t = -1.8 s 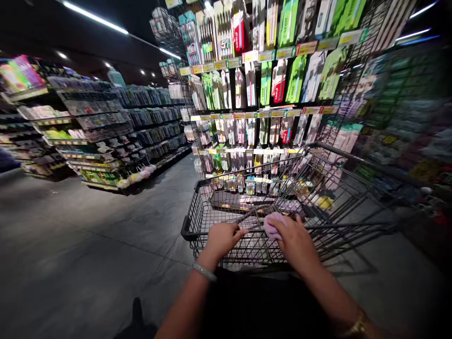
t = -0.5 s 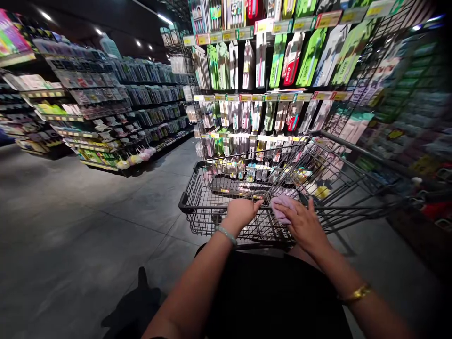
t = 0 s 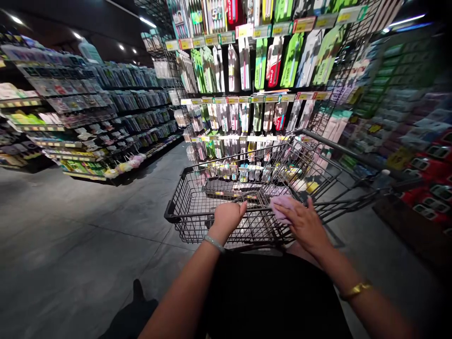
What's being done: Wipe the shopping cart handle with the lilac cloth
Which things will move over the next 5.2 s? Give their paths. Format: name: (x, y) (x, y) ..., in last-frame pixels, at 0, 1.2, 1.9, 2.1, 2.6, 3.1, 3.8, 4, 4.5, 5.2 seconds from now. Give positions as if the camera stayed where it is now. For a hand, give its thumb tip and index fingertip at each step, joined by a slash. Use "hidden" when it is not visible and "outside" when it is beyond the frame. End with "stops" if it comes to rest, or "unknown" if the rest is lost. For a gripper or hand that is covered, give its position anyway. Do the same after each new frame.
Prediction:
lilac cloth: (281, 207) (282, 215) (317, 209) (283, 218) (291, 219) (312, 211) (303, 214) (307, 205) (291, 204) (270, 217)
black wire shopping cart: (253, 198) (243, 203) (240, 202) (239, 203) (237, 203) (231, 201) (222, 202) (224, 200) (221, 199) (219, 203)
left hand: (247, 202)/(235, 215) (275, 206)/(265, 211) (268, 207)/(256, 221) (266, 208)/(255, 222) (263, 207)/(252, 221) (254, 204)/(242, 221) (268, 211)/(252, 214) (267, 208)/(252, 212) (265, 206)/(253, 209) (259, 207)/(251, 208)
right hand: (290, 219)/(275, 206) (292, 227)/(279, 212) (317, 222)/(308, 206) (292, 232)/(278, 219) (301, 233)/(287, 225) (315, 229)/(305, 214) (305, 222)/(303, 211) (309, 216)/(307, 205) (296, 219)/(289, 207) (280, 226)/(270, 218)

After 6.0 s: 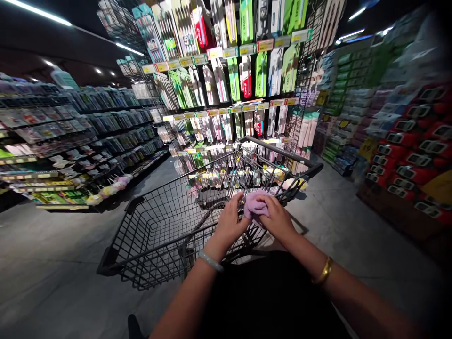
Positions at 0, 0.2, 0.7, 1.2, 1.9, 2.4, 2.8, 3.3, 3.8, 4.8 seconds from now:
lilac cloth: (255, 204) (257, 202) (270, 197) (247, 205) (229, 216) (231, 210) (194, 229) (160, 247) (128, 269) (187, 241)
black wire shopping cart: (205, 215) (205, 215) (209, 210) (213, 208) (224, 205) (228, 201) (225, 203) stops
left hand: (251, 212)/(246, 192) (266, 217)/(260, 192) (272, 203)/(266, 198) (250, 207)/(247, 203) (231, 208)/(227, 211) (230, 211)/(226, 209) (197, 233)/(193, 223) (157, 254)/(157, 239) (127, 275)/(120, 263) (196, 247)/(199, 236)
right hand: (261, 212)/(254, 198) (252, 212)/(252, 194) (282, 163)/(282, 164) (278, 171)/(279, 164) (247, 190)/(255, 196) (233, 190)/(239, 194) (217, 204)/(228, 208) (218, 206)/(225, 210) (219, 208)/(226, 211) (221, 207)/(227, 210)

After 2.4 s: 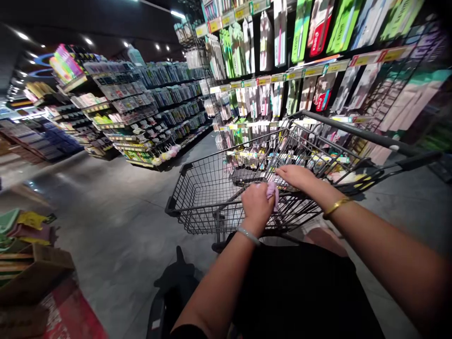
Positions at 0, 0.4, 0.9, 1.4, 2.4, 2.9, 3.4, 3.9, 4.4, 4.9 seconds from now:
lilac cloth: (271, 193) (232, 202) (202, 208) (180, 217) (225, 210) (233, 217) (263, 231) (269, 225) (288, 213) (304, 210)
black wire shopping cart: (268, 184) (265, 184) (264, 184) (262, 185) (261, 183) (259, 183) (256, 186) (259, 184) (256, 185) (250, 187)
left hand: (271, 194)/(266, 190) (234, 205)/(232, 196) (200, 213)/(201, 202) (179, 222)/(175, 211) (232, 218)/(236, 209) (240, 225)/(243, 218) (255, 217)/(261, 216) (278, 191)/(272, 186) (284, 191)/(266, 204) (283, 191)/(265, 205)
right hand: (277, 173)/(281, 179) (257, 184)/(266, 190) (257, 186)/(263, 192) (258, 188)/(264, 193) (260, 188)/(265, 192) (261, 184)/(266, 190) (260, 230)/(266, 215) (271, 212)/(271, 211) (291, 207)/(288, 205) (310, 202)/(308, 201)

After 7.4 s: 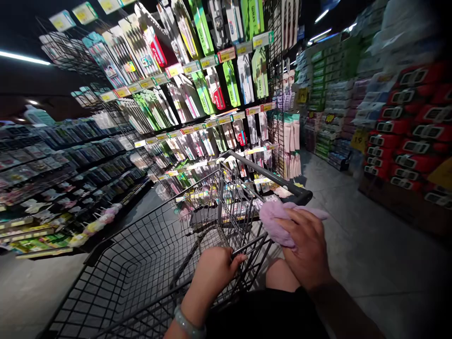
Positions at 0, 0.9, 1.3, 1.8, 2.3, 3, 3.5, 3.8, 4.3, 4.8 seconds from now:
lilac cloth: (284, 220) (298, 255) (329, 254) (293, 219) (280, 214) (281, 241) (230, 256) (233, 233) (229, 243) (231, 249)
black wire shopping cart: (187, 259) (176, 279) (183, 281) (180, 285) (180, 273) (176, 286) (159, 293) (160, 292) (156, 305) (155, 301)
left hand: (243, 255)/(229, 264) (241, 293)/(224, 297) (239, 318)/(222, 318) (276, 311)/(254, 301) (254, 295)/(233, 286) (241, 313)/(225, 301) (247, 307)/(243, 305) (248, 306)/(243, 305) (251, 311)/(247, 307) (250, 308)/(244, 306)
right hand: (287, 234)/(275, 222) (304, 283)/(278, 258) (341, 253)/(311, 244) (292, 228)/(290, 224) (282, 228)/(275, 216) (279, 273)/(276, 260) (229, 271)/(229, 259) (231, 267)/(234, 256) (230, 263)/(230, 254) unknown

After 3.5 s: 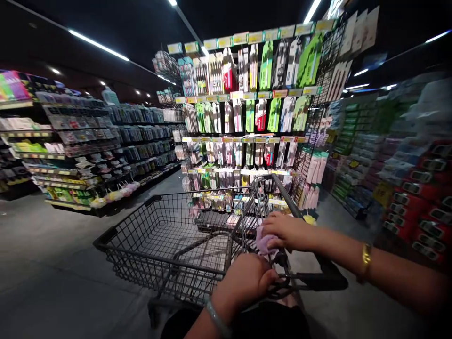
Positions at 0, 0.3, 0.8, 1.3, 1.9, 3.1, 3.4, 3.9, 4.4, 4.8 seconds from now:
lilac cloth: (266, 239) (266, 226) (261, 233) (266, 236) (275, 239) (266, 210) (258, 208) (263, 236) (273, 254) (270, 276)
black wire shopping cart: (212, 247) (212, 247) (209, 254) (209, 251) (207, 253) (216, 245) (216, 244) (216, 237) (220, 235) (218, 239)
left hand: (280, 273)/(267, 281) (279, 273)/(266, 282) (281, 278)/(270, 283) (281, 276)/(268, 282) (290, 262)/(259, 218) (266, 216)/(261, 208) (259, 213)/(256, 209) (262, 248)/(262, 241) (270, 269)/(273, 257) (265, 292)/(272, 274)

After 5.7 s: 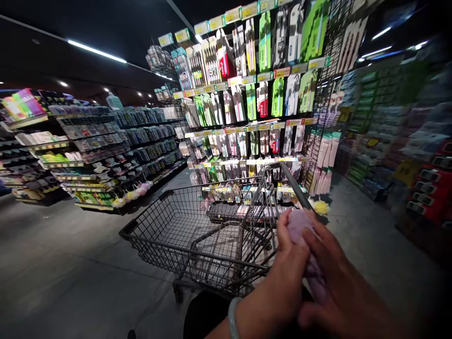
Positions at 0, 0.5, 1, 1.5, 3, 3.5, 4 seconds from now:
lilac cloth: (304, 240) (340, 255) (309, 215) (312, 241) (319, 250) (311, 235) hidden
black wire shopping cart: (215, 235) (216, 233) (216, 232) (218, 235) (223, 233) (224, 233) (226, 230)
left hand: (309, 248)/(297, 218) (328, 269)/(311, 268) (324, 276)/(309, 279) (319, 278)/(306, 282) (320, 283)/(311, 286) (322, 284)/(310, 288) (319, 288)/(306, 293)
right hand: (308, 284)/(306, 230) (329, 254)/(315, 238) (304, 229)/(299, 224) (305, 247)/(300, 240) (309, 252)/(303, 249) (303, 236)/(300, 237) unknown

